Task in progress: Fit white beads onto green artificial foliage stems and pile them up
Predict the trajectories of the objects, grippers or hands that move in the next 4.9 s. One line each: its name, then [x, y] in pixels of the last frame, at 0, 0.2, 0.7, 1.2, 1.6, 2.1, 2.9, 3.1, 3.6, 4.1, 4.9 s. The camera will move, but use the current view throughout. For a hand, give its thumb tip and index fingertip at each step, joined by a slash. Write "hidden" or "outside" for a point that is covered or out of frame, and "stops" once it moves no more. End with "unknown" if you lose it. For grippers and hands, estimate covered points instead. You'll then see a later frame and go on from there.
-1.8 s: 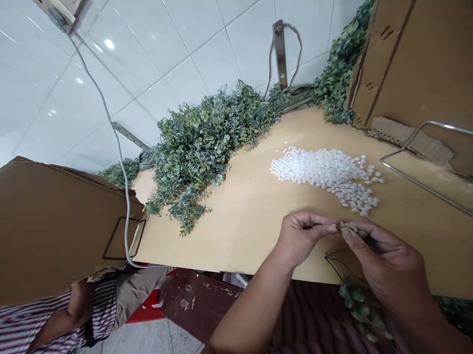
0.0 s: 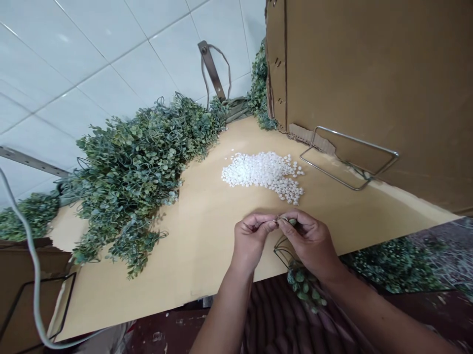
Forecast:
right hand: [278, 220]/[276, 224] [276, 221]/[275, 222] [279, 221]/[278, 223] [279, 221]/[278, 224] [279, 222]/[278, 228] [275, 223]/[274, 227] [276, 225]/[275, 232] [276, 225]/[276, 233] [277, 225]/[278, 234] [278, 226]/[280, 236] [277, 226]/[274, 229]

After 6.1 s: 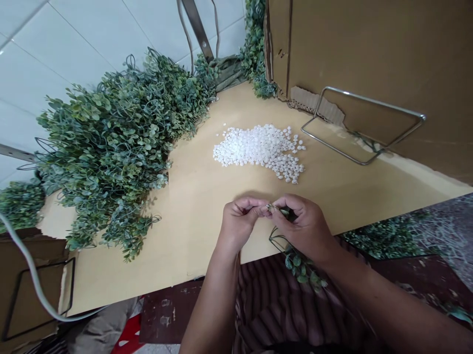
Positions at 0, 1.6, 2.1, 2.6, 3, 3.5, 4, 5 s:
green artificial foliage sprig: hidden hidden hidden [194, 147] [257, 230] [276, 221] [280, 215] [267, 220]
left hand: [277, 206]/[269, 207] [272, 204]/[267, 208] [193, 140]/[189, 132] [178, 157]/[184, 158] [249, 217]/[256, 220] [246, 175]/[249, 174] [237, 167]/[240, 169] [263, 204]/[259, 200]

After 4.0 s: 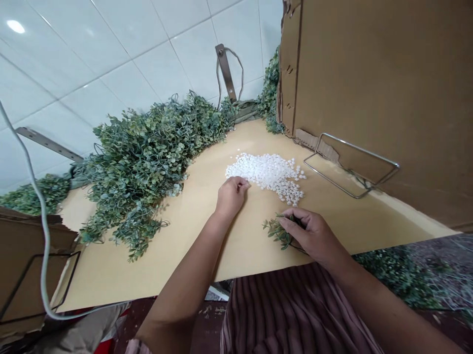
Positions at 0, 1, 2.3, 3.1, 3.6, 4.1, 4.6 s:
green artificial foliage sprig: [280, 232] [268, 235] stops
left hand: [246, 186]/[248, 188] [266, 219]/[262, 217] [268, 222]/[264, 219] stops
right hand: [278, 220]/[281, 227] [270, 223]/[269, 231] [272, 226]/[275, 237] stops

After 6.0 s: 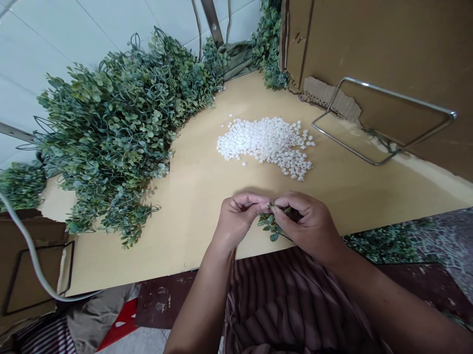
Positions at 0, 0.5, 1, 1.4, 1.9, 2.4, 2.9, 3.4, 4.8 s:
green artificial foliage sprig: [271, 221] [278, 210] [288, 208] [280, 209] [285, 221] [274, 223] [270, 228] [264, 227] [263, 231]
small white bead: [268, 204] [286, 183] [307, 201] [276, 200] [286, 247] [273, 248] [261, 261] [253, 252] [252, 254]
small white bead: [244, 163] [244, 163] [244, 163] [244, 163] [244, 163] [249, 177] [255, 193] [255, 198] hidden
left hand: [277, 206]/[269, 204] [263, 202]/[261, 192] [272, 212]/[269, 203] [273, 217]/[271, 210] [251, 200]/[258, 197] [245, 166]/[250, 166] [266, 196]/[256, 190] [265, 202]/[256, 197] [271, 210]/[260, 207]
right hand: [276, 207]/[276, 218] [284, 189]/[283, 195] [322, 185]/[317, 210] [280, 199]/[280, 191] [285, 191]/[286, 193] [267, 202]/[269, 204] [264, 198]/[270, 213] [265, 204]/[272, 218] [268, 209]/[274, 223]

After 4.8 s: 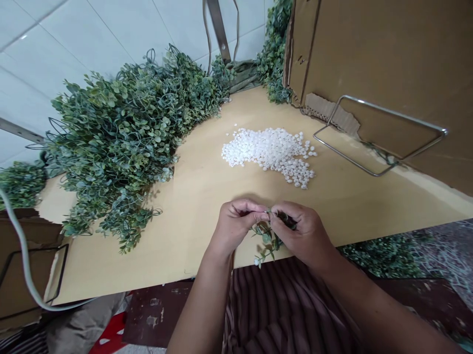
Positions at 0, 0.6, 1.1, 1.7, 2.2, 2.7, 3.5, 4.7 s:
green artificial foliage sprig: [268, 237] [271, 234] [277, 249] [271, 225] [274, 227] stops
small white bead: [257, 261] [255, 259] [264, 266] [257, 235] [260, 240] [260, 244] [260, 243] [262, 240]
small white bead: hidden [269, 201] [261, 210] [253, 219] [256, 217] hidden hidden hidden
left hand: [277, 215]/[265, 213] [258, 229]/[257, 222] [279, 221]/[276, 220] [242, 168]/[245, 165] [266, 182]/[265, 178] [273, 198]/[269, 197] [275, 202]/[266, 199] [276, 206]/[269, 203]
right hand: [273, 215]/[279, 229] [270, 212]/[273, 217] [268, 217]/[260, 209] [274, 205]/[271, 212] [277, 206]/[273, 213] [276, 206]/[273, 216] [275, 208]/[276, 219] [277, 211]/[279, 221]

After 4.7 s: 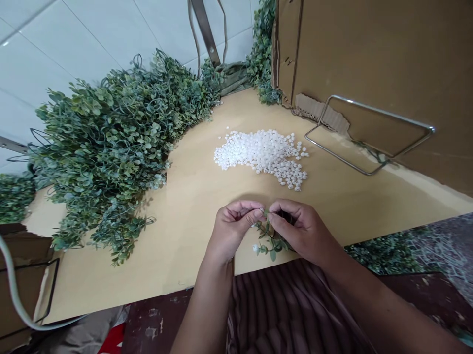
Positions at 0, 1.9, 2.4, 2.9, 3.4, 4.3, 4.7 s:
green artificial foliage sprig: hidden hidden hidden [181, 177] [236, 192] [276, 223] [257, 226]
green artificial foliage sprig: hidden hidden hidden [164, 200] [182, 189] [152, 201] [152, 201]
left hand: [268, 212]/[261, 209] [157, 196]/[160, 189] [146, 177]/[147, 180] [161, 166]/[161, 178] [219, 202]/[218, 190] [221, 167]/[227, 166] [240, 187]/[242, 198]

